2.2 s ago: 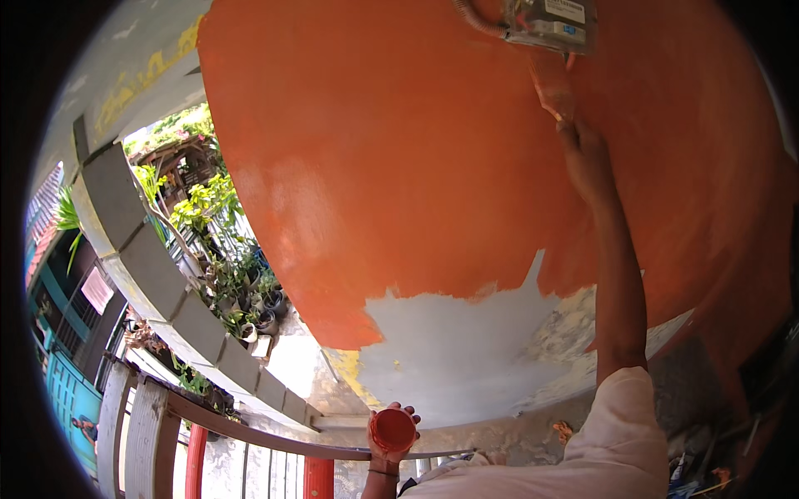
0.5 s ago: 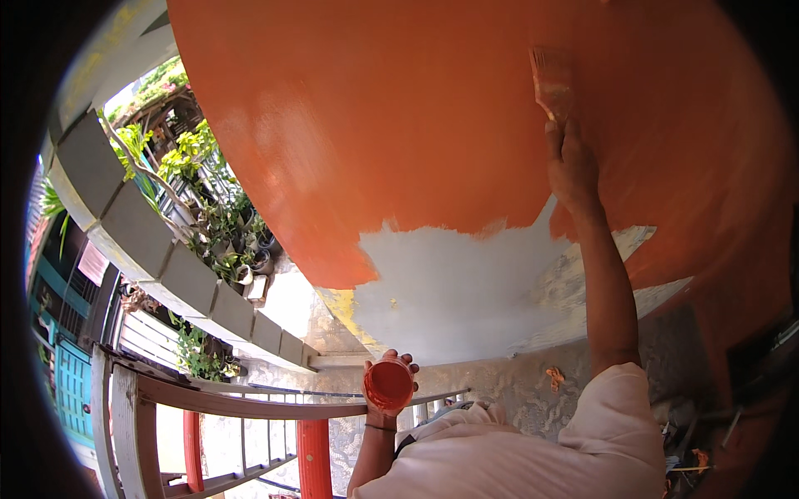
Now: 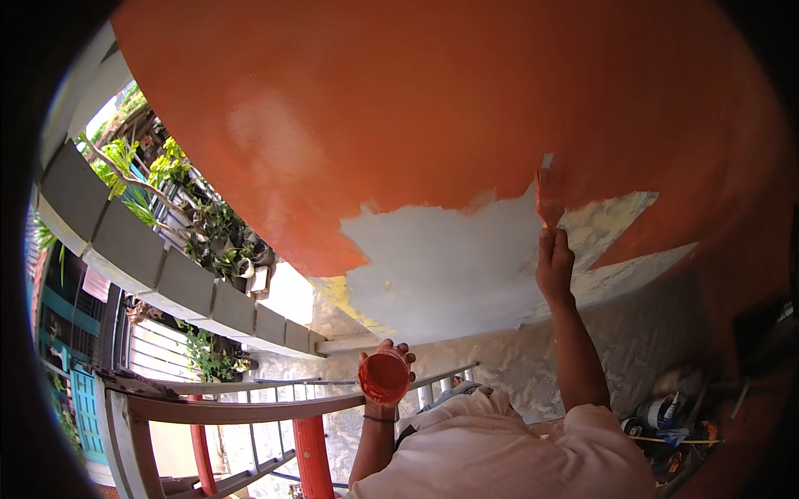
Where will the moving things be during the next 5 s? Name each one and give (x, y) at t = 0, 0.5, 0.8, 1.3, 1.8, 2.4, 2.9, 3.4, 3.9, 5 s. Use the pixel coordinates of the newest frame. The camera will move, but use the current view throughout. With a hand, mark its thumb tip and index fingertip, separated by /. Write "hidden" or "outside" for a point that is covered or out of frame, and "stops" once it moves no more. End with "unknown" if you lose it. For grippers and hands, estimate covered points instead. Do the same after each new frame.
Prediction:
paintbrush with orange-tipped handle: (549, 215) (529, 230) (575, 200) (491, 247) (487, 233) (511, 200) (550, 219) (404, 229) (345, 249) (397, 236)
small orange paint cup: (383, 377) (385, 380) (385, 377) (388, 379) (387, 379) (388, 378) (393, 380) (417, 380) (418, 376) (429, 370)
left hand: (359, 354)/(387, 341) (361, 356)/(391, 345) (361, 356)/(391, 343) (362, 355)/(390, 343) (360, 357)/(388, 344) (361, 355)/(389, 343) (364, 358)/(393, 345) (388, 360)/(413, 353) (388, 358)/(412, 351) (395, 353)/(418, 346)
right hand: (544, 232)/(544, 236) (524, 247)/(529, 251) (579, 214)/(566, 220) (486, 264)/(489, 272) (478, 244)/(476, 253) (502, 211)/(498, 223) (559, 224)/(544, 234) (397, 223)/(388, 238) (351, 249)/(352, 268) (395, 235)/(401, 256)

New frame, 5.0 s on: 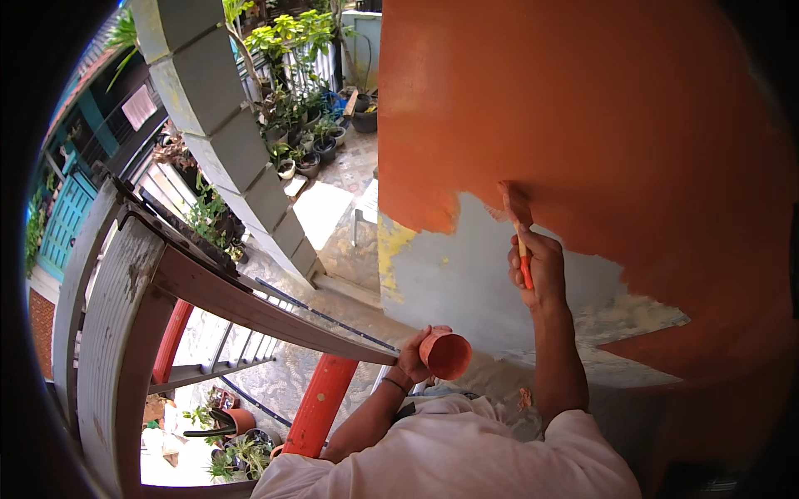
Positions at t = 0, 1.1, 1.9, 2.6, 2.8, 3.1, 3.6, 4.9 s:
paintbrush with orange-tipped handle: (521, 228) (538, 311) (723, 260) (741, 276) (788, 268) (720, 255) (730, 252) hidden
small orange paint cup: (446, 354) (413, 336) (413, 324) (432, 318) (435, 318) (436, 324) (424, 317) (428, 321)
left hand: (424, 323)/(447, 328) (403, 315)/(432, 318) (411, 306)/(437, 307) (432, 300)/(457, 301) (437, 300)/(462, 303) (438, 304)/(463, 308) (422, 298)/(449, 300) (423, 301)/(448, 305)
right hand: (520, 226)/(512, 247) (534, 317)/(527, 324) (716, 271)/(713, 272) (749, 289)/(748, 284) (785, 282)/(786, 278) (708, 287)/(722, 273) (740, 267)/(739, 261) unknown

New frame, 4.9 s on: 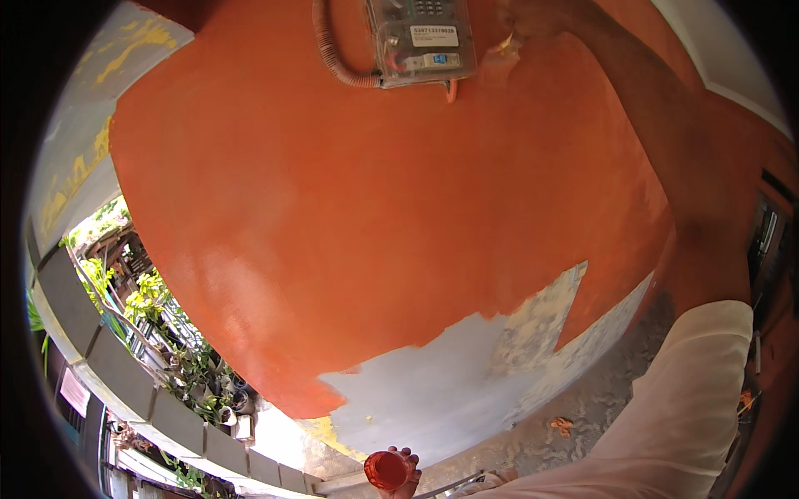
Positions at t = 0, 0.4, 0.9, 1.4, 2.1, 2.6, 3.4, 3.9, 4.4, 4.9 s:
paintbrush with orange-tipped handle: (509, 45) (502, 71) (493, 102) (547, 43) (508, 213) (482, 121) (435, 124) (464, 173) (440, 151) (457, 373)
left hand: (370, 461)/(388, 450) (375, 461)/(387, 445) (391, 461)/(394, 446) (375, 462)/(389, 447) (368, 460)/(383, 449) stops
right hand: (518, 37)/(520, 27) outside (506, 140)/(503, 102) (549, 57)/(550, 53) (526, 227)/(525, 201) (493, 160)/(495, 125) (463, 144)/(457, 123) (485, 190)/(487, 177) (447, 183)/(455, 168) (464, 388)/(463, 380)

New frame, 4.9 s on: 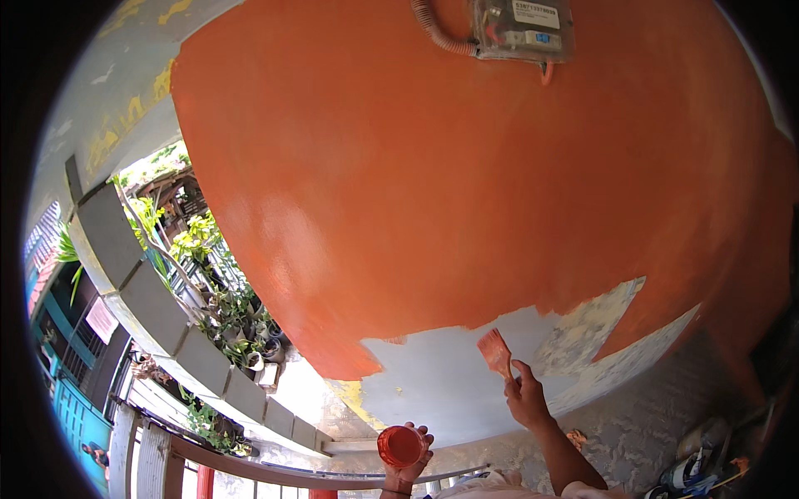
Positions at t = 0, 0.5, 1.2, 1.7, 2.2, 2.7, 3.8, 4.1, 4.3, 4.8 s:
paintbrush with orange-tipped handle: (502, 363) (510, 380) (504, 388) (444, 404) (429, 410) (468, 387) (490, 308) (522, 161) (511, 130) (504, 126)
small orange paint cup: (399, 447) (397, 414) (431, 418) (428, 417) (430, 419) (426, 416) (405, 416) (413, 423) stops
left hand: (385, 434)/(407, 426) (381, 407)/(408, 398) (391, 407)/(419, 396) (385, 407)/(412, 396) (389, 408)/(411, 399) (389, 406)/(413, 398) (378, 410)/(402, 399) (389, 414)/(411, 406) (389, 415)/(413, 408) (383, 417)/(408, 407)
right hand: (506, 380)/(506, 372) (504, 388)/(505, 372) (522, 386)/(535, 369) (444, 411)/(451, 395) (429, 415)/(429, 403) (476, 378)/(485, 371) (512, 302)/(512, 298) (522, 177)/(527, 168) (507, 147)/(507, 139) (501, 151)/(498, 146)

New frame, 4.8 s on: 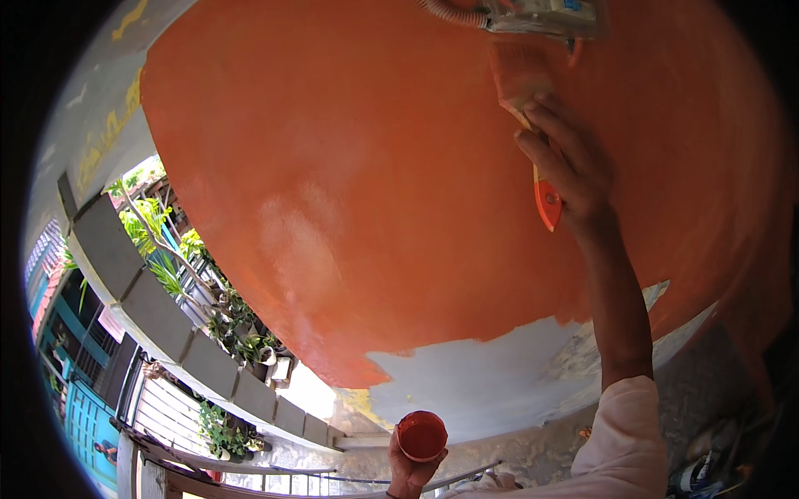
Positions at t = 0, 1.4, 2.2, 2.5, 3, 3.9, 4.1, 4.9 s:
paintbrush with orange-tipped handle: (529, 115) (556, 109) (577, 151) (565, 118) (563, 100) (559, 127) (559, 102) (534, 254)
right hand: (526, 146)/(522, 140) (552, 136)/(551, 128) (560, 157)/(591, 158) (550, 122)/(579, 127) (549, 105)/(574, 116) (539, 120)/(568, 133) (534, 106)/(564, 120) (528, 249)/(548, 256)

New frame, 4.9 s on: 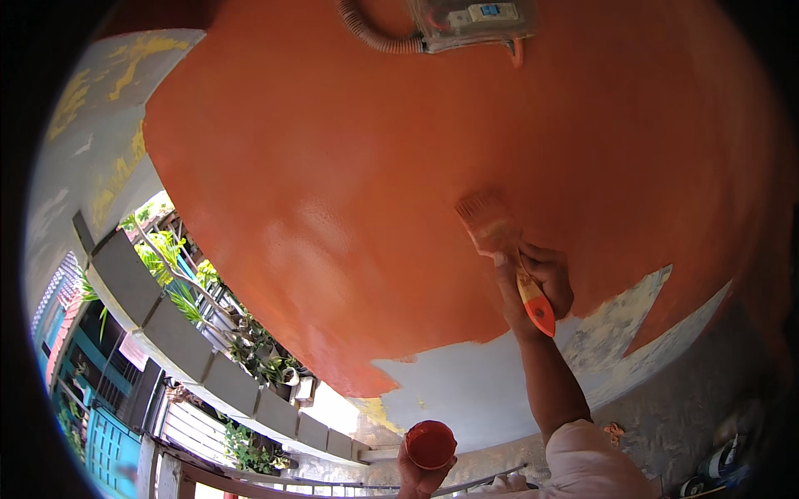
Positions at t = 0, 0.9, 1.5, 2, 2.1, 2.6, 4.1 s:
paintbrush with orange-tipped handle: (507, 253) (599, 132) (579, 124) (585, 228) (636, 204) (572, 275) (566, 333)
right hand: (501, 249)/(521, 255) (588, 127)/(597, 120) (562, 147)/(568, 141) (584, 233)/(595, 225) (633, 207)/(641, 202) (576, 284)/(580, 277) (563, 335)/(565, 333)

